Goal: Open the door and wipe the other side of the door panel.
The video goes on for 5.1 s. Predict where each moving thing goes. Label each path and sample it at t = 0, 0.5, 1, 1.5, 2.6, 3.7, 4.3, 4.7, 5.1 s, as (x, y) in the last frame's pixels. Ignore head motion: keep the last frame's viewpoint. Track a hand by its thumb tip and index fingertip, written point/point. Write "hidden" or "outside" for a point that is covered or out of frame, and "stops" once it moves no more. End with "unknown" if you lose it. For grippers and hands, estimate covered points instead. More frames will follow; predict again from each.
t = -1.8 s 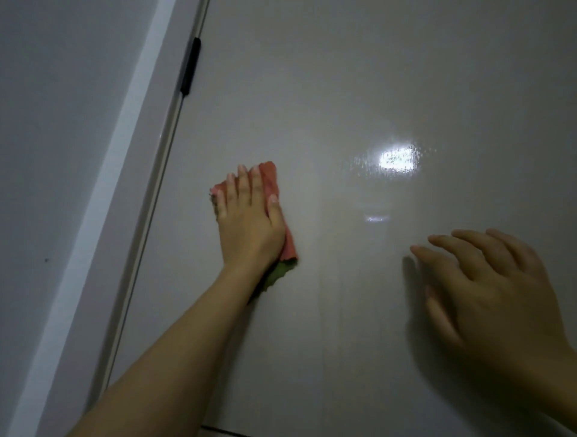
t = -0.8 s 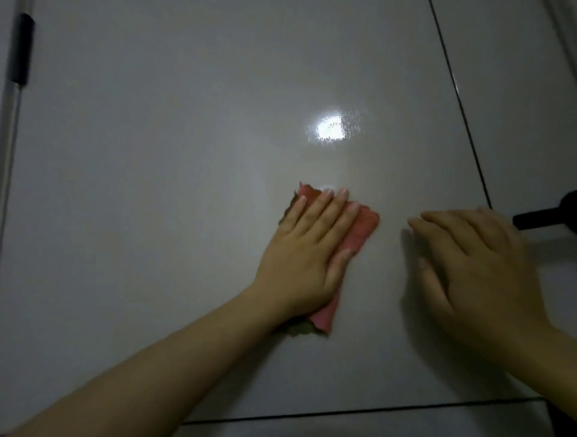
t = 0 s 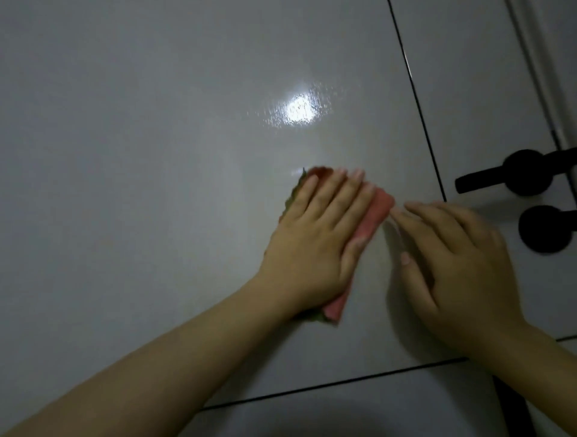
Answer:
red and green cleaning cloth: (332, 241) (369, 261) (394, 265) (424, 212) (517, 324) (427, 256) (406, 323) (352, 317) (307, 327)
left hand: (361, 227)/(363, 180) (396, 256)/(403, 207) (425, 262)/(427, 213) (467, 207)/(466, 162) outside (469, 251)/(456, 198) (442, 309)/(436, 255) (383, 301)/(366, 245) (336, 308)/(320, 253)
right hand: (406, 249)/(401, 209) (457, 260)/(444, 222) (510, 268)/(492, 234) (546, 267)/(537, 225) outside (573, 350)/(547, 300) (494, 344)/(490, 296) (470, 350)/(482, 298) (395, 363)/(388, 308)

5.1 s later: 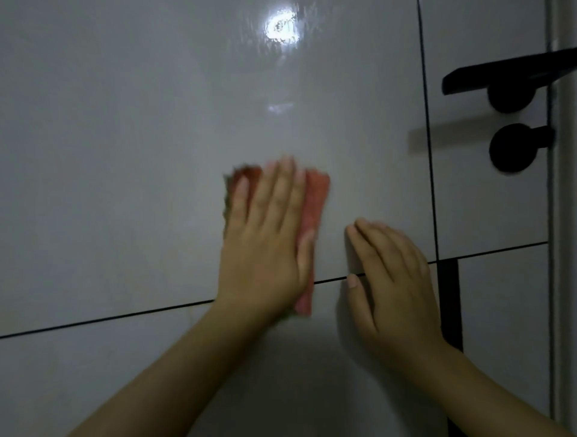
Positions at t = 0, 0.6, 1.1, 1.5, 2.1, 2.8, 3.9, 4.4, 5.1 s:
red and green cleaning cloth: (275, 236) (244, 281) (187, 250) (131, 291) (64, 228) (84, 314) outside outside (26, 396)
left hand: (305, 219)/(292, 162) (268, 267)/(264, 216) (216, 237)/(203, 181) (167, 269)/(141, 216) (92, 201)/(54, 152) (110, 284)/(87, 235) outside outside (64, 367)/(51, 320)
right hand: (356, 269)/(356, 221) (343, 266)/(356, 222) (305, 267)/(324, 217) (238, 281)/(231, 240) (227, 281)/(233, 243) (142, 297)/(144, 251) (66, 341)/(70, 287) (70, 340)/(66, 288) (131, 332)/(125, 293)

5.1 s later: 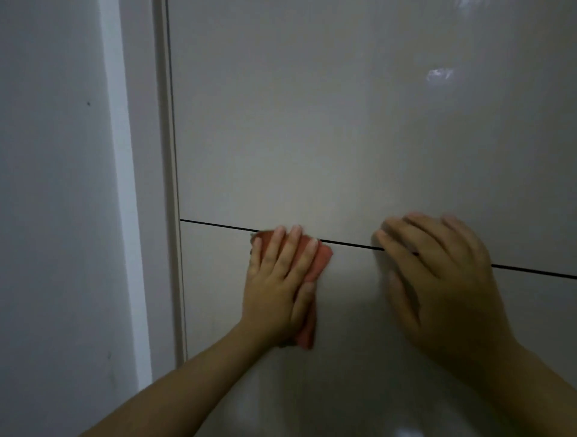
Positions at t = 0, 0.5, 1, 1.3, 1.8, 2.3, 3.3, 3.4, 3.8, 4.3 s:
red and green cleaning cloth: (288, 284) (348, 279) (447, 282) (516, 356) outside outside outside outside outside outside
left hand: (310, 273)/(311, 233) (379, 268)/(380, 224) (484, 279)/(497, 229) (557, 367)/outside outside (511, 263)/(509, 209) outside outside outside outside
right hand: (392, 265)/(383, 228) (499, 301)/(493, 253) outside outside outside (520, 311)/outside outside outside outside outside

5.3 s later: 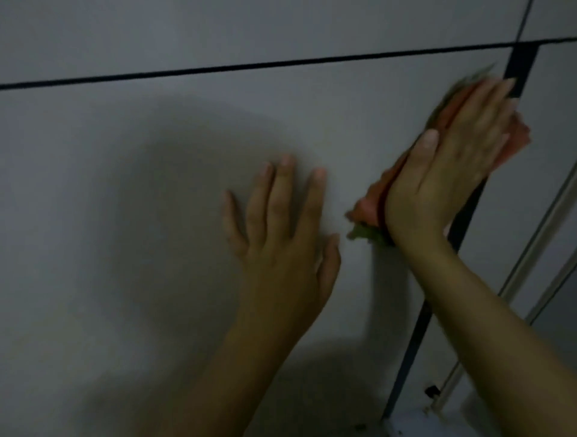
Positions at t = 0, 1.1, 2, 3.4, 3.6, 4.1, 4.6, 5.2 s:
red and green cleaning cloth: (442, 160) (157, 213) outside outside (37, 365) (58, 364) (89, 370) (123, 332)
left hand: (329, 227)/(309, 169) (90, 270)/(21, 233) outside outside (3, 399)/outside (13, 412)/outside outside (46, 380)/outside
right hand: (438, 134)/(490, 99) (149, 229)/(80, 201) outside outside (24, 391)/outside (44, 387)/(1, 370) (78, 390)/(34, 377) (115, 338)/(58, 330)

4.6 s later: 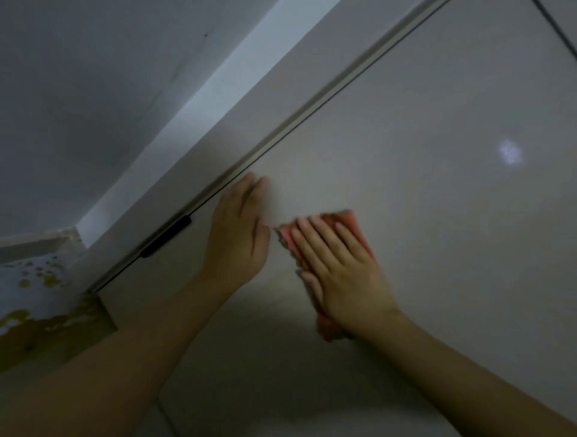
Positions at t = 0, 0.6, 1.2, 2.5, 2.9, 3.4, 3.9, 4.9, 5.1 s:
red and green cleaning cloth: (330, 268) (411, 298) (501, 317) (353, 202) (404, 307) (451, 375) outside outside outside
left hand: (262, 213)/(260, 180) (316, 240)/(319, 198) (324, 267)/(320, 221) (292, 273)/(289, 226) (296, 287)/(296, 238) (327, 337)/(340, 289) (387, 416)/(410, 373) outside outside
right hand: (304, 264)/(302, 224) (380, 284)/(381, 241) (457, 297)/(488, 256) (329, 189)/(339, 148) (378, 283)/(391, 245) (429, 343)/(468, 320) outside outside outside

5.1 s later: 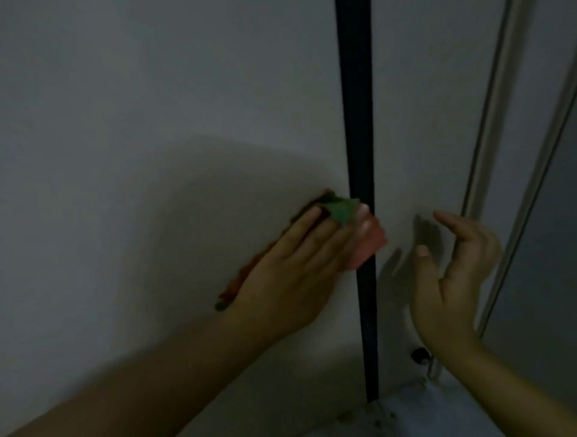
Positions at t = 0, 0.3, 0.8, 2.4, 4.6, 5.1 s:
red and green cleaning cloth: (307, 248) (365, 199) (408, 177) (383, 322) (362, 371) hidden
left hand: (329, 260)/(351, 215) (408, 223)/(444, 179) (448, 216)/(480, 158) (398, 345)/(440, 325) (381, 380)/(413, 383) unknown
right hand: (427, 244)/(438, 213) (462, 254)/(475, 225) (464, 266)/(484, 232) (456, 323)/(469, 285) (461, 352)/(457, 315) unknown

